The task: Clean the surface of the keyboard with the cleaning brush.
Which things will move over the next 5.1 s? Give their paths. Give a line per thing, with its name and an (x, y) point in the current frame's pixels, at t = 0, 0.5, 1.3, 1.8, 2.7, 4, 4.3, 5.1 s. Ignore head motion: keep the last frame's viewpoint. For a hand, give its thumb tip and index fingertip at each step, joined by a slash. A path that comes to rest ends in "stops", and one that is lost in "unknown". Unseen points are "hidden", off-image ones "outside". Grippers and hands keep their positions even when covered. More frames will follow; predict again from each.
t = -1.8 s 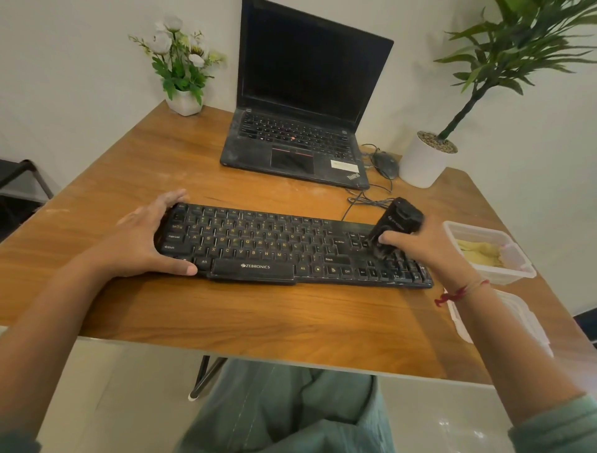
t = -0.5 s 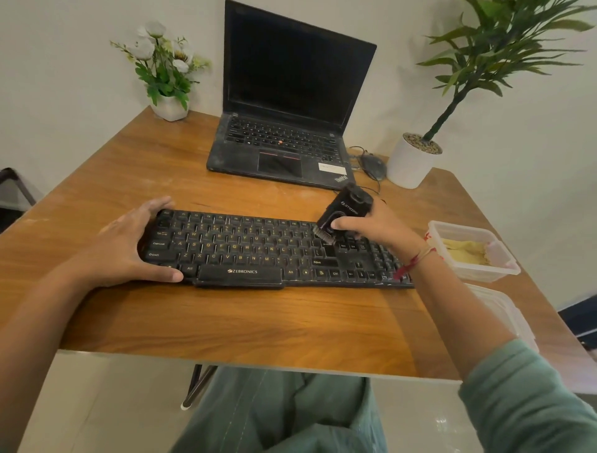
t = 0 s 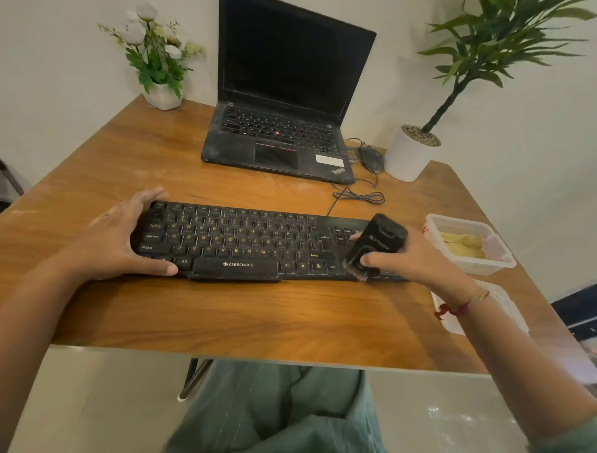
black cleaning brush: (375, 245) (429, 260) (388, 273) (417, 261) (418, 241) (405, 200) (399, 195) (395, 198)
right hand: (359, 262)/(359, 246) (407, 261)/(420, 266) (366, 279)/(376, 282) (395, 262)/(408, 265) (398, 245)/(410, 248) (390, 211)/(401, 205) (384, 205)/(393, 193) (383, 210)/(391, 198)

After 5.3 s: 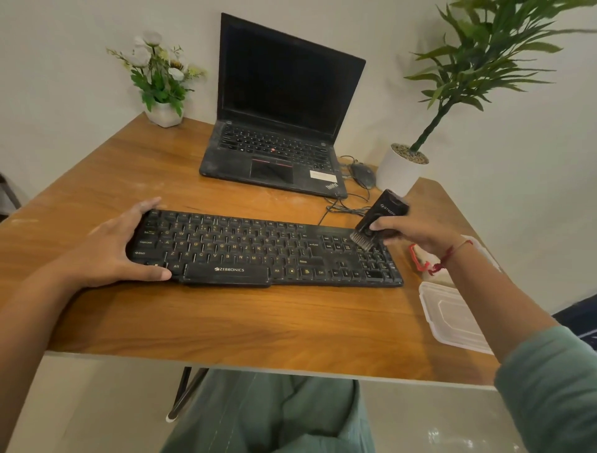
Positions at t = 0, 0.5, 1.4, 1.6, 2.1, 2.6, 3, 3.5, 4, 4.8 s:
black cleaning brush: (379, 219) (387, 222) (382, 225) (390, 222) (382, 239) (396, 232) (406, 235) (394, 253) (415, 253) (404, 254)
right hand: (371, 230)/(371, 218) (374, 234)/(377, 223) (371, 239)/(382, 234) (378, 236)/(384, 224) (369, 253)/(371, 239) (381, 247)/(389, 239) (393, 248)/(407, 251) (381, 270)/(384, 260) (402, 266)/(414, 265) (389, 266)/(396, 261)

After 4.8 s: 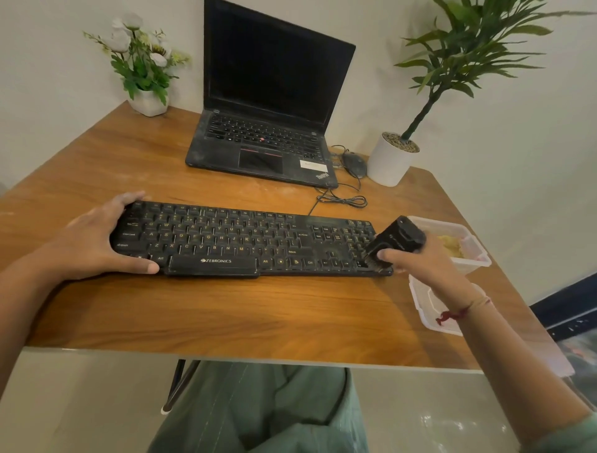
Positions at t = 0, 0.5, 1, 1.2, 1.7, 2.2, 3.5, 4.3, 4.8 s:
black cleaning brush: (394, 243) (391, 244) (410, 241) (404, 240) (408, 245) (403, 244) (396, 242) (360, 201) (382, 202)
right hand: (378, 255)/(386, 250) (376, 256)/(383, 248) (394, 249)/(400, 246) (387, 248)/(397, 249) (390, 253)/(399, 256) (385, 250)/(394, 252) (381, 251)/(393, 258) (348, 210)/(357, 199) (370, 209)/(381, 203)

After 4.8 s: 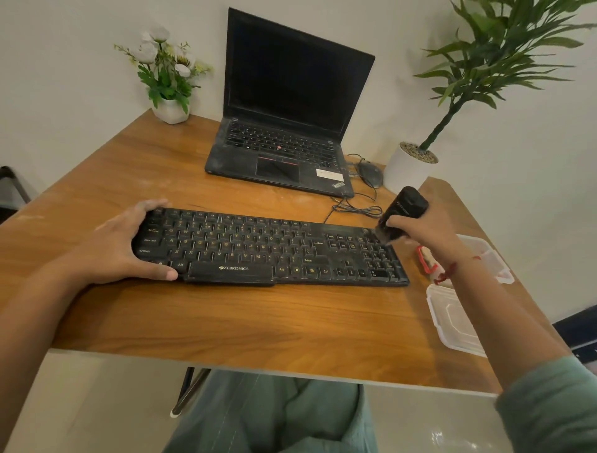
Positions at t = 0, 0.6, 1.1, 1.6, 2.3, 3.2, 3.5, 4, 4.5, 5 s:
black cleaning brush: (400, 214) (413, 244) (422, 263) (356, 259) (181, 170) (156, 177) (159, 179) (170, 179) (202, 183) (262, 191)
left hand: (173, 278)/(177, 205) (176, 278)/(173, 201) (178, 276)/(169, 198) (161, 300)/(169, 201) (165, 277)/(133, 173) (169, 274)/(130, 170) (172, 275)/(131, 170) (172, 276)/(136, 172) (171, 275)/(143, 178) (170, 277)/(146, 181)
right hand: (388, 221)/(399, 214) (399, 253)/(406, 247) (404, 267)/(414, 259) (334, 266)/(347, 248) (172, 187)/(175, 173) (151, 192)/(147, 176) (158, 196)/(153, 177) (170, 198)/(163, 177) (205, 199)/(199, 175) (260, 207)/(252, 183)

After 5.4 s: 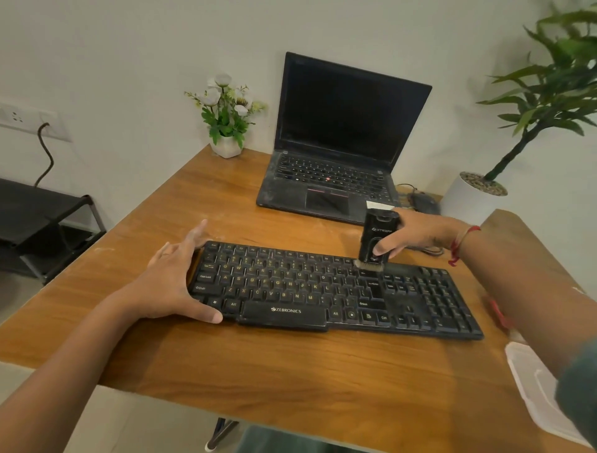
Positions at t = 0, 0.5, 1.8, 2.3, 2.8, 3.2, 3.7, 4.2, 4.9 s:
black cleaning brush: (377, 238) (397, 233) (255, 210) (214, 224) (269, 235) (366, 252) (464, 264) (451, 259) (220, 231)
right hand: (376, 253)/(366, 227) (392, 251)/(387, 227) (251, 230)/(247, 210) (210, 243)/(213, 229) (268, 252)/(268, 236) (359, 272)/(358, 257) (453, 284)/(472, 261) (447, 270)/(453, 259) (212, 251)/(220, 237)

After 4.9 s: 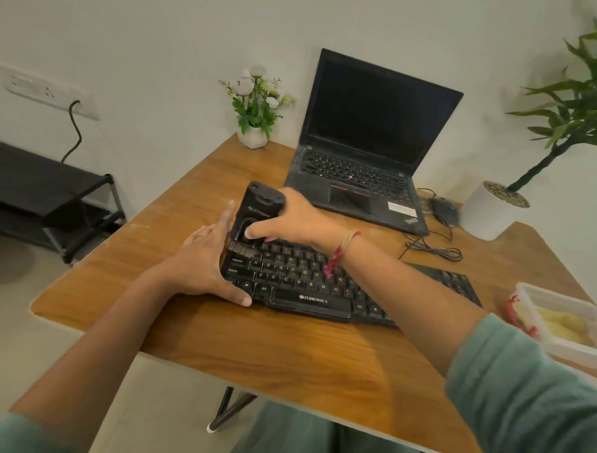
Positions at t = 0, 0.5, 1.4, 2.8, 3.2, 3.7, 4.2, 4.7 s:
black cleaning brush: (255, 218) (281, 227) (501, 277) (259, 233) (361, 256) (432, 261) (507, 286) (459, 259)
right hand: (247, 237)/(254, 223) (275, 247)/(281, 234) (493, 292)/(510, 276) (253, 253)/(261, 238) (355, 275)/(353, 257) (423, 281)/(419, 262) (495, 302)/(512, 287) (442, 281)/(455, 268)

